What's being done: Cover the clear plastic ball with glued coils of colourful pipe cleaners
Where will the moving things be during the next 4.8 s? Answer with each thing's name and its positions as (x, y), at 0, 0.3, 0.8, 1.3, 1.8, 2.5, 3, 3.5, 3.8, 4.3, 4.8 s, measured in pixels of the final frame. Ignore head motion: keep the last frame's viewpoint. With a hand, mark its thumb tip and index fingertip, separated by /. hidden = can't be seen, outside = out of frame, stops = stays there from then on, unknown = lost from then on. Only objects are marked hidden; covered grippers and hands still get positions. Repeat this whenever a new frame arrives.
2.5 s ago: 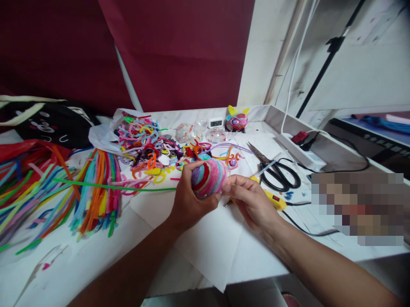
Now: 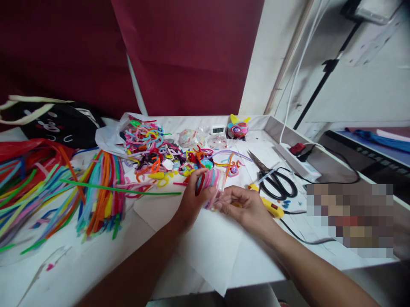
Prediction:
pipe-cleaner-covered plastic ball half: (211, 187) (210, 187) (210, 187) (216, 176) (216, 173) (218, 169) (219, 170) (218, 167) (214, 168) (221, 178) (211, 176)
left hand: (212, 187)/(207, 171) (213, 188)/(207, 173) (213, 189)/(208, 175) (198, 170)/(201, 167) (198, 171)/(205, 171) (199, 171)/(197, 172) (196, 172)/(198, 170) (213, 187)/(220, 186) (212, 187)/(220, 185) (213, 216)/(216, 208) (200, 195)/(200, 208)
right hand: (214, 209)/(217, 204) (213, 208)/(215, 210) (213, 209)/(215, 211) (225, 193)/(226, 193) (232, 184)/(232, 184) (236, 178)/(231, 174) (238, 182)/(230, 175) (232, 187)/(227, 180) (229, 188)/(224, 188) (211, 158)/(216, 164) unknown

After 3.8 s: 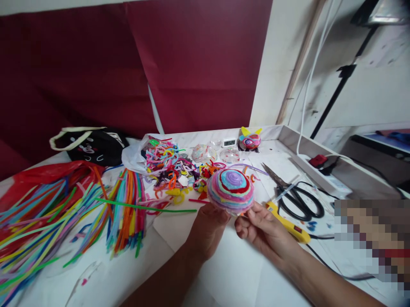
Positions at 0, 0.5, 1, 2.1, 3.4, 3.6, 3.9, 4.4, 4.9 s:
pipe-cleaner-covered plastic ball half: (231, 190) (239, 204) (229, 199) (229, 196) (221, 186) (221, 185) (222, 182) (235, 187) (236, 193)
bent magenta pipe cleaner: hidden hidden hidden hidden (236, 253) (235, 249) (241, 242) stops
left hand: (231, 212)/(238, 208) (235, 247)/(237, 234) (220, 221)/(220, 233) (217, 227)/(228, 215) (206, 188)/(209, 189) (204, 189)/(207, 187) (199, 188)/(202, 188) (206, 193)/(217, 193) (234, 199)/(229, 198)
right hand: (248, 211)/(242, 210) (227, 177)/(232, 182) unknown

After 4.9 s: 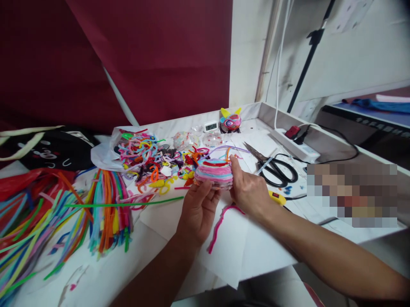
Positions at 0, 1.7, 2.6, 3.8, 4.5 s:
pipe-cleaner-covered plastic ball half: (214, 173) (198, 174) (195, 171) (201, 171) (192, 140)
bent magenta pipe cleaner: (220, 220) (220, 220) (216, 189) stops
yellow hot glue gun: (272, 196) hidden (261, 163) hidden (284, 128)
left hand: (211, 179)/(206, 179) (194, 181)/(189, 181) (195, 179)/(190, 179) (200, 176)/(195, 178) (191, 147)/(182, 148)

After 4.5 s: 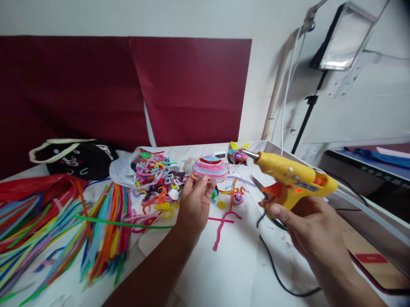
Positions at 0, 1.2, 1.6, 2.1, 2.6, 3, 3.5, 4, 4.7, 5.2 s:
pipe-cleaner-covered plastic ball half: (209, 170) (228, 164) stops
yellow hot glue gun: (294, 177) (279, 213) (278, 214) (276, 214) (275, 214) (275, 214) (273, 213) (274, 213) (275, 211) (276, 209)
left hand: (208, 176)/(200, 176) (228, 173)/(219, 172) (229, 174)/(222, 169) (231, 175)/(222, 169) (231, 175)/(222, 169) (230, 175)/(222, 170) (230, 175)/(220, 170) (228, 175)/(220, 173) (226, 173)/(217, 175) (226, 173)/(216, 174)
right hand: (267, 204)/(273, 190) (260, 215)/(269, 206) (259, 217)/(268, 207) (259, 217)/(268, 207) (259, 218)/(268, 208) (258, 216)/(267, 207) (261, 215)/(268, 208) stops

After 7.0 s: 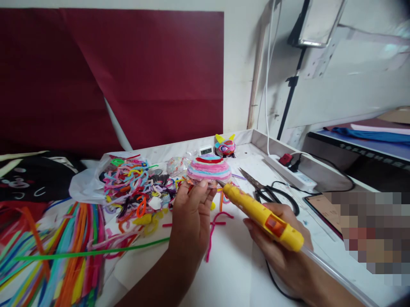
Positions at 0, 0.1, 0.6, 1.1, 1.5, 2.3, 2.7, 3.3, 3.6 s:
left hand: (209, 181)/(198, 185) (207, 180)/(198, 184) (201, 179)/(193, 181) (198, 179)/(192, 182) (199, 180)/(193, 181) (212, 183)/(203, 187) (207, 182)/(198, 183) (200, 181)/(195, 181) (198, 181)/(192, 182)

